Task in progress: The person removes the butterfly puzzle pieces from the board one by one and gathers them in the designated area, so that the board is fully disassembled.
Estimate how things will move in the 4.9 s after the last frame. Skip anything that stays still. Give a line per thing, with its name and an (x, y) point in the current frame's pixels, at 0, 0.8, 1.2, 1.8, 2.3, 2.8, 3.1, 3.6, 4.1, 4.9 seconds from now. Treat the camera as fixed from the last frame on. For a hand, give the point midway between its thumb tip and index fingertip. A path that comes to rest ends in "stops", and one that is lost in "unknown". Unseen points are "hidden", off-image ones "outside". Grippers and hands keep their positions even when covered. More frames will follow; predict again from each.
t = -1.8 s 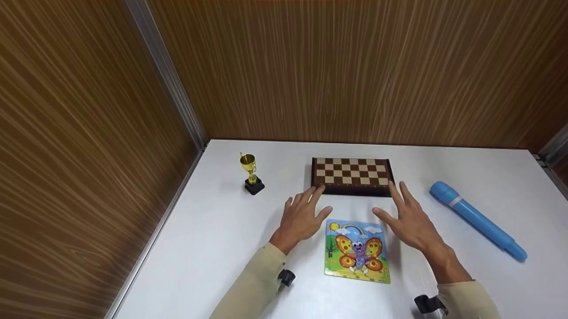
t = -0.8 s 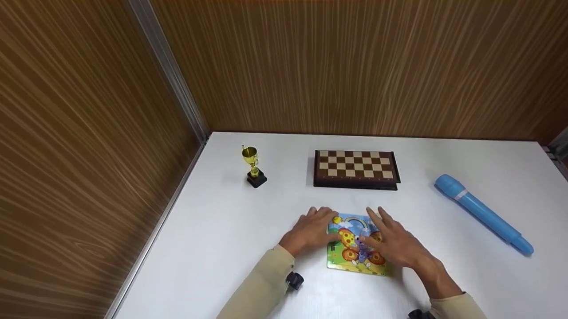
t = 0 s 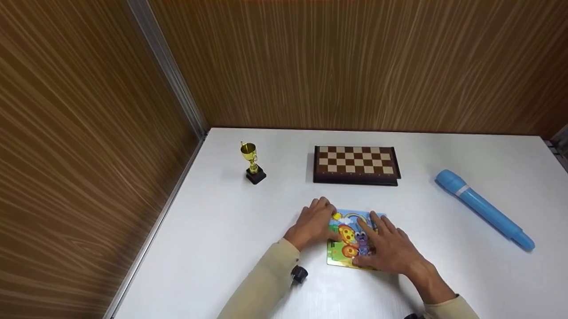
sun corner puzzle piece: (341, 220) (341, 220) (341, 220) (341, 220) (341, 220) (341, 220) (341, 219) (341, 218) (340, 217) (310, 206)
left hand: (344, 224) (343, 223) (342, 223) (342, 223) (342, 222) (342, 223) (342, 219) (343, 217) (344, 218) (314, 200)
right hand: (360, 236) (361, 240) (352, 245) stops

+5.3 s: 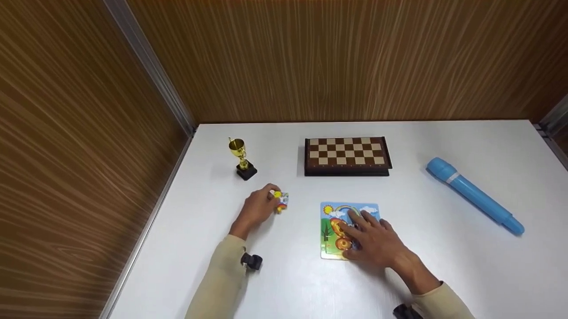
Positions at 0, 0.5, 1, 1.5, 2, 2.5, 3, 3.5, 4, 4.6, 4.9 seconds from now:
sun corner puzzle piece: (280, 200) (268, 202) stops
left hand: (285, 193) (272, 195) (276, 192) (302, 197) (322, 204) (340, 213) (346, 216) (345, 217) (349, 217) (349, 214) (350, 212)
right hand: (346, 235) (345, 235) (346, 234) (353, 233) (362, 231) stops

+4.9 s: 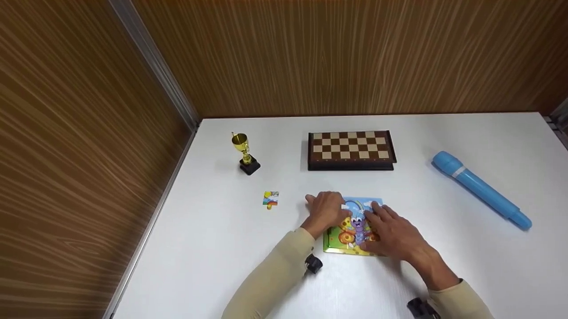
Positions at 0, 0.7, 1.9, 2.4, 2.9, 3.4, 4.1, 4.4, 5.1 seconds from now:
blue rainbow puzzle piece: (353, 206) (355, 207) (354, 208) (355, 207) (356, 207) (356, 207) (356, 207) (356, 207) (344, 171)
left hand: (353, 206) (355, 204) (353, 206) (353, 209) (355, 205) (354, 206) (356, 207) (356, 206) (346, 173)

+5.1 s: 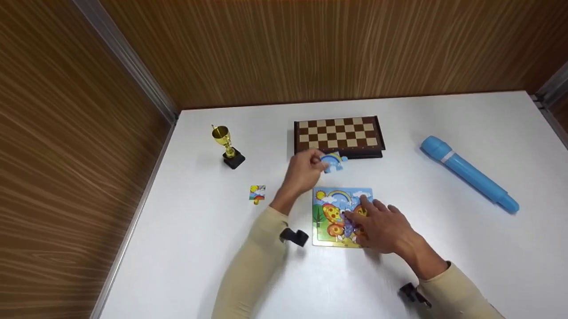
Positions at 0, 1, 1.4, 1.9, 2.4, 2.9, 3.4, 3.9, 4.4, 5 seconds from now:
blue rainbow puzzle piece: (332, 162) (282, 184) (280, 189) stops
left hand: (334, 163) (282, 176) (281, 183) (289, 180) (344, 192) (362, 202) (364, 201) stops
right hand: (356, 223) (354, 223) (354, 223) (360, 220) (367, 213) (374, 212) (374, 217) (374, 217) (374, 217) (377, 210)

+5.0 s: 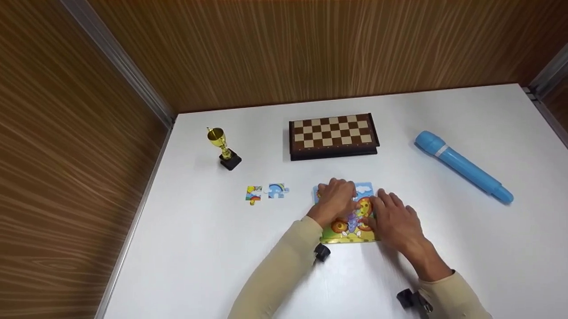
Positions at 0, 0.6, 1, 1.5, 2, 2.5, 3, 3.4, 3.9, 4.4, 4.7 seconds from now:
cloud corner puzzle piece: (363, 192) (363, 192) (363, 192) (363, 192) (362, 191) (352, 185) (307, 180) (295, 183) (298, 188) stops
left hand: (363, 200) (362, 199) (361, 200) (361, 199) (364, 194) (354, 178) (312, 172) (299, 176) (300, 182) (316, 187) (334, 202)
right hand: (372, 206) (371, 215) (372, 215) (371, 215) (372, 214) (372, 215) (371, 216) (365, 215) (365, 217) (366, 217) (356, 217)

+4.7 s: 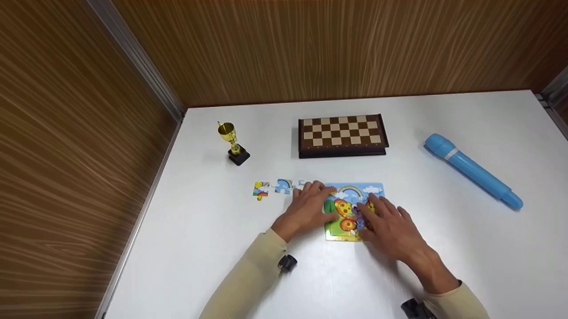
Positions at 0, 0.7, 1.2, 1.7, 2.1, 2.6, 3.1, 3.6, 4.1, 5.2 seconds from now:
green and yellow wing puzzle piece: (339, 208) (339, 208) (339, 208) (343, 209) (343, 209) (340, 204) (320, 197) (272, 199) (261, 210) (260, 211)
left hand: (342, 201) (343, 208) (344, 208) (343, 208) (343, 213) (339, 202) (321, 193) (275, 192) (262, 201) (317, 203)

